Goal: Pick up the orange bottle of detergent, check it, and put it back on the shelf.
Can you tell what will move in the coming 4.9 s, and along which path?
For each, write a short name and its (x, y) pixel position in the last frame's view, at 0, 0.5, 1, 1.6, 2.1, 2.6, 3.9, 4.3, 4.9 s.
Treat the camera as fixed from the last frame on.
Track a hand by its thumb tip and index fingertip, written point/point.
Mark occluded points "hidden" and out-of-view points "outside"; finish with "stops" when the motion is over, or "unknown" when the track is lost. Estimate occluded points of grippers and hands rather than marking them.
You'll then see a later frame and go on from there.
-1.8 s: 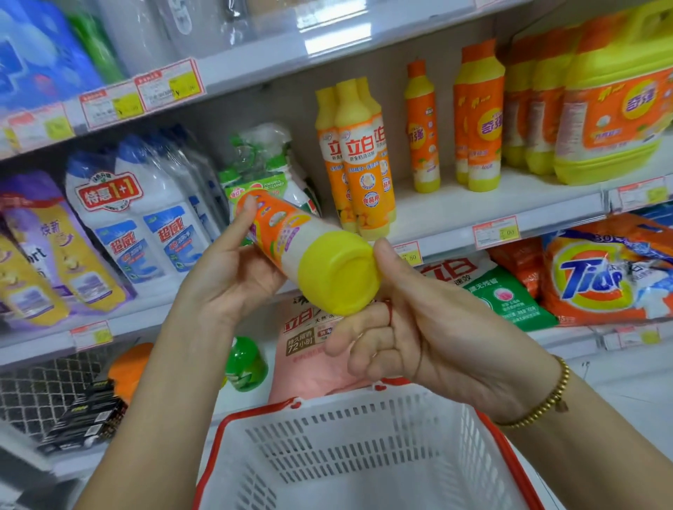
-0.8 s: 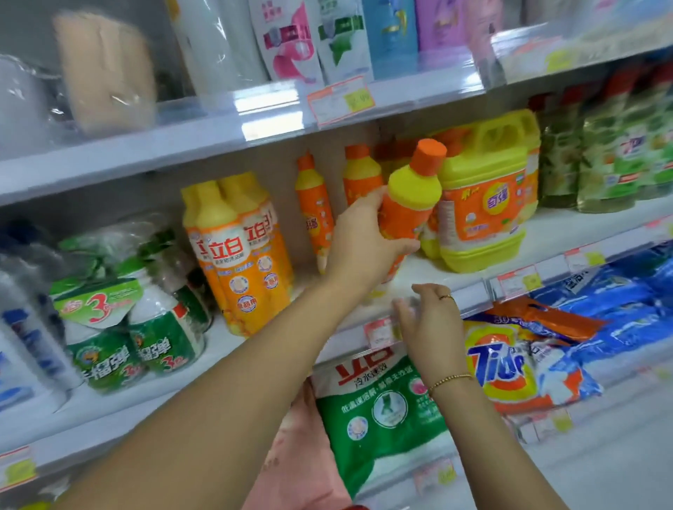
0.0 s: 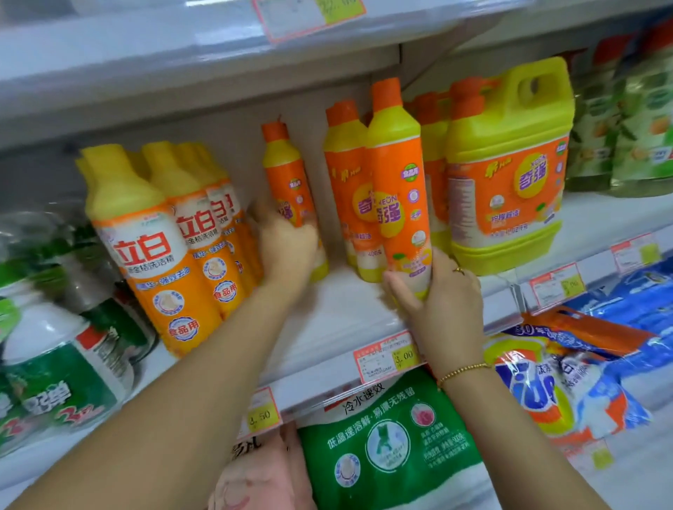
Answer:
orange detergent bottle with orange cap: (292, 200) (287, 209) (168, 287) outside outside outside outside outside (331, 196)
left hand: (316, 215)/(274, 202) (318, 232)/(283, 211) (251, 364)/(189, 293) outside outside unknown
right hand: (388, 267)/(413, 266) (391, 270)/(415, 263) (340, 333)/(384, 252) outside outside unknown

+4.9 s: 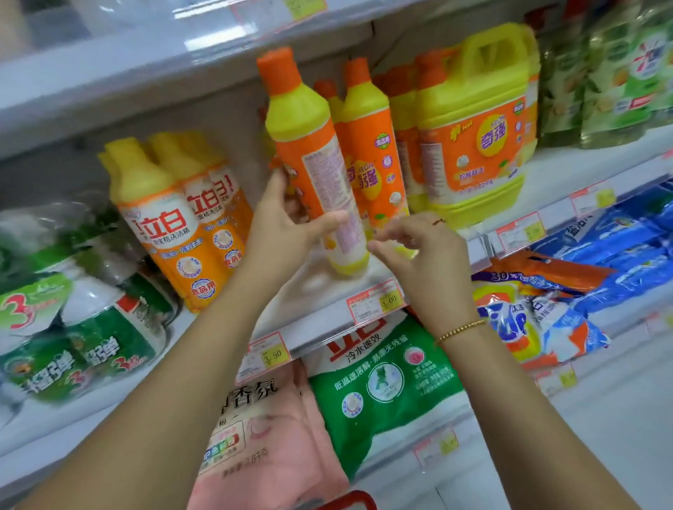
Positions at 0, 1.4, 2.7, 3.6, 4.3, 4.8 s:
orange detergent bottle with orange cap: (316, 168) (318, 183) stops
orange detergent bottle with peeling label: hidden (281, 181) (38, 504) hidden outside outside
left hand: (344, 216)/(314, 166) (313, 212)/(296, 197) (192, 486)/(143, 428) outside outside outside
right hand: (368, 244)/(377, 234) (372, 251)/(368, 238) (159, 427)/(146, 342) (144, 490)/(154, 476) outside/(360, 491) outside/(356, 492)

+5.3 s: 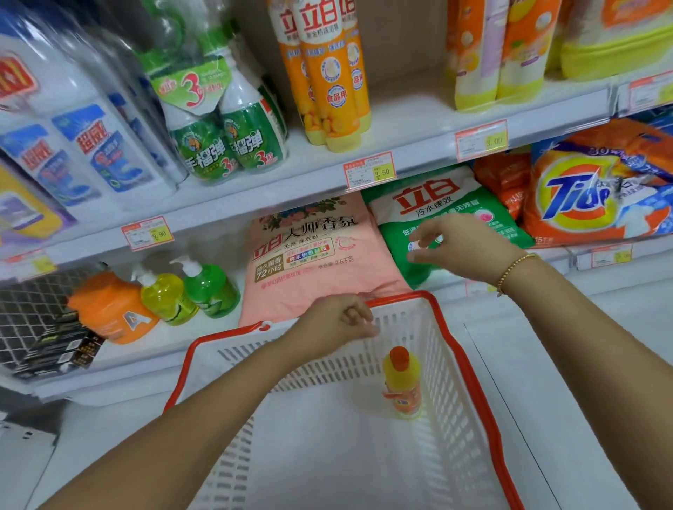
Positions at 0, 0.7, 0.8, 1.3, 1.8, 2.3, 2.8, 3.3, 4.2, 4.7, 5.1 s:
orange Liby bottle with yellow cap: (329, 68) (326, 36) (328, 37) (325, 32) (247, 70) (220, 81) (212, 75) (264, 101) (288, 129) (337, 80) (394, 64)
left hand: (379, 330)/(372, 322) (359, 43)/(308, 30) (357, 45)/(313, 26) (348, 106)/(312, 4) (317, 145)/(267, 71) (232, 84)/(223, 69) (256, 96)/(264, 90) (274, 110)/(280, 99) (262, 113)/(279, 111) (383, 132)/(336, 59) (443, 116)/(445, 71)
right hand: (408, 254)/(411, 241) (397, 156)/(400, 141) (393, 154)/(398, 139) (334, 97)/outside (316, 128)/(301, 62) (312, 195)/(333, 121) (339, 141)/(299, 156) (309, 203)/(309, 160) (355, 147)/(324, 181) (363, 179)/(373, 117) (409, 129)/(418, 74)

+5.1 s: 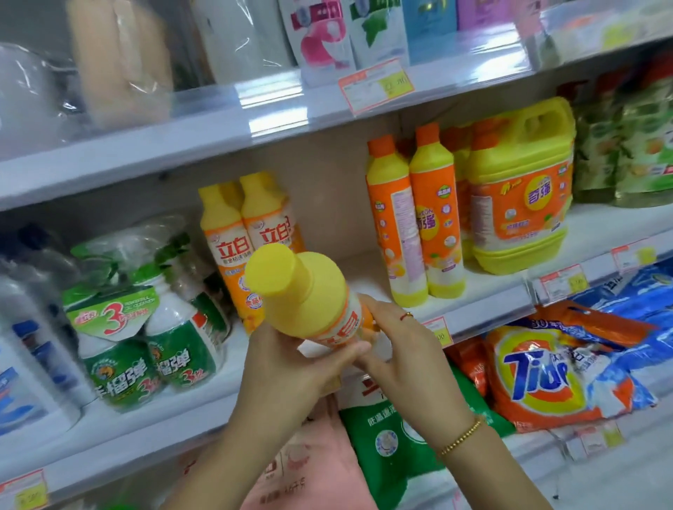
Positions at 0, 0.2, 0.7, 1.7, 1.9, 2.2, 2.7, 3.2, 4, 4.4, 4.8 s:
orange detergent bottle with orange cap: (437, 212) (437, 212) (437, 212) (437, 212) (437, 212) (437, 212) (437, 212) (437, 212) (433, 213) (426, 214) (394, 216)
orange detergent bottle with orange cap: (396, 223) (396, 223) (396, 223) (369, 221) (344, 234) (358, 230) (378, 217) (364, 229) (354, 211) (355, 211) (362, 199)
orange Liby bottle with yellow cap: (313, 302) (314, 259) (332, 245) (303, 254) (300, 252) (303, 252) (307, 234) stops
left hand: (369, 352)/(360, 318) (372, 301)/(332, 255) (360, 268)/(336, 238) (332, 307)/(307, 284) (327, 308)/(306, 284) (328, 308)/(306, 281) (402, 222)/(349, 193) (384, 234)/(356, 219) (363, 241)/(342, 242) (364, 243)/(351, 238) (419, 255)/(395, 241)
right hand: (342, 350)/(345, 294) (338, 315)/(352, 257) (334, 306)/(344, 272) (364, 255)/(399, 242) (345, 268)/(376, 241) (347, 259)/(381, 237) (367, 266)/(398, 250) (373, 289)/(380, 260) (420, 280)/(455, 251) (419, 280)/(447, 244) (419, 275)/(414, 255)

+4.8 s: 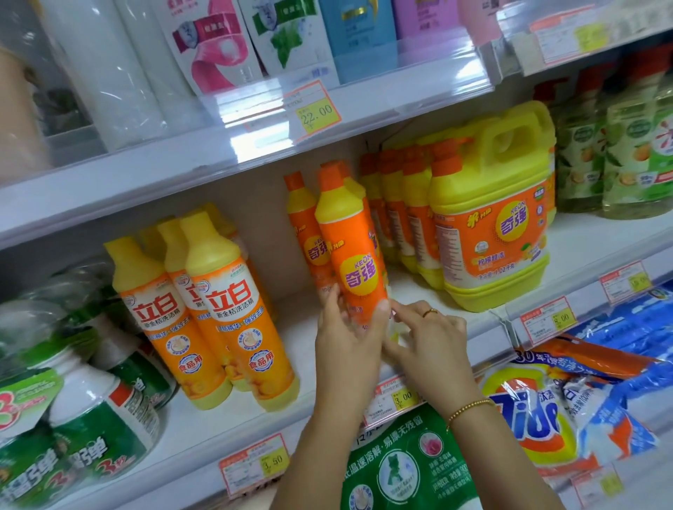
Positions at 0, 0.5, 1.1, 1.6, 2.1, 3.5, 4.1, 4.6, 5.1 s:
orange detergent bottle with orange cap: (309, 237) (316, 258) (316, 252) stops
orange Liby bottle with yellow cap: (238, 311) (238, 311) (238, 311) (298, 287) (418, 226) (420, 237) stops
orange Liby bottle with yellow cap: (189, 294) (189, 294) (189, 294) (189, 294) (189, 294) (175, 362) outside outside hidden
left hand: (377, 302)/(352, 282) (352, 306)/(315, 294) (307, 285)/(267, 253) (343, 357)/(320, 334) (453, 297)/(416, 284) (167, 438)/(141, 341) outside unknown
right hand: (377, 326)/(376, 294) (376, 325)/(383, 333) (384, 333)/(376, 338) (417, 333)/(412, 326) (440, 341)/(449, 327) (189, 438)/(191, 383) outside outside outside

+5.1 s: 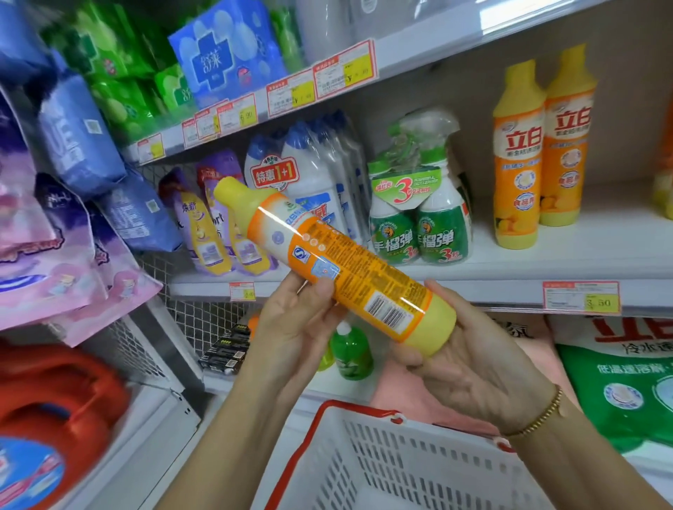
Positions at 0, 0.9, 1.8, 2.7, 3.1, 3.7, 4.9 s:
orange Liby bottle with yellow cap: (336, 266) (371, 295) outside outside outside outside hidden
orange Liby bottle with yellow cap: (518, 156) (518, 156) (518, 156) (518, 156) (521, 158) (555, 177) (351, 252)
left hand: (340, 291)/(344, 265) (330, 263)/(335, 260) outside outside (572, 123)/(487, 130) (584, 223)/(559, 152) (369, 260)/(346, 232)
right hand: (412, 275)/(363, 304) (416, 269)/(374, 351) outside outside outside (603, 279)/(628, 199) (446, 301)/(395, 304)

